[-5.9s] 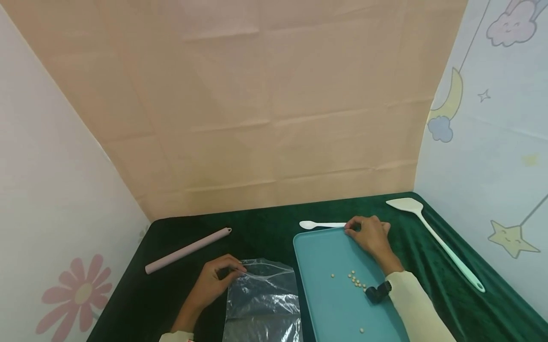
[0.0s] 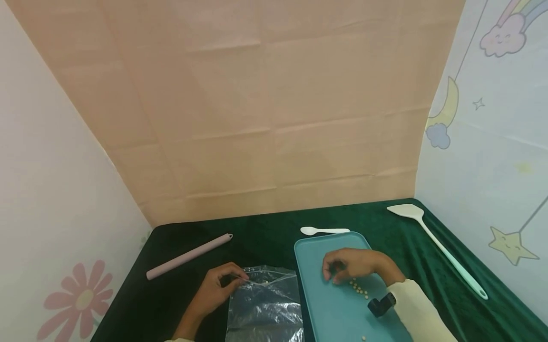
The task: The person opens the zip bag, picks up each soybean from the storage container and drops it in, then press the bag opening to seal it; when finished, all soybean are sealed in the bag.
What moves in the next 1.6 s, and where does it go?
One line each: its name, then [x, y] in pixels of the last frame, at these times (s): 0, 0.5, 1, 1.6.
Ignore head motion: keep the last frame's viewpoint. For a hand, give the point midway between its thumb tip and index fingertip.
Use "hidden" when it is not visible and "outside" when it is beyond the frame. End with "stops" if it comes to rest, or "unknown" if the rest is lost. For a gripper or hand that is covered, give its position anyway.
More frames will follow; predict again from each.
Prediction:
soybean: [331, 280] [330, 280] [321, 265] [307, 251]
right hand: [336, 285] [335, 285] [327, 268] [313, 256]

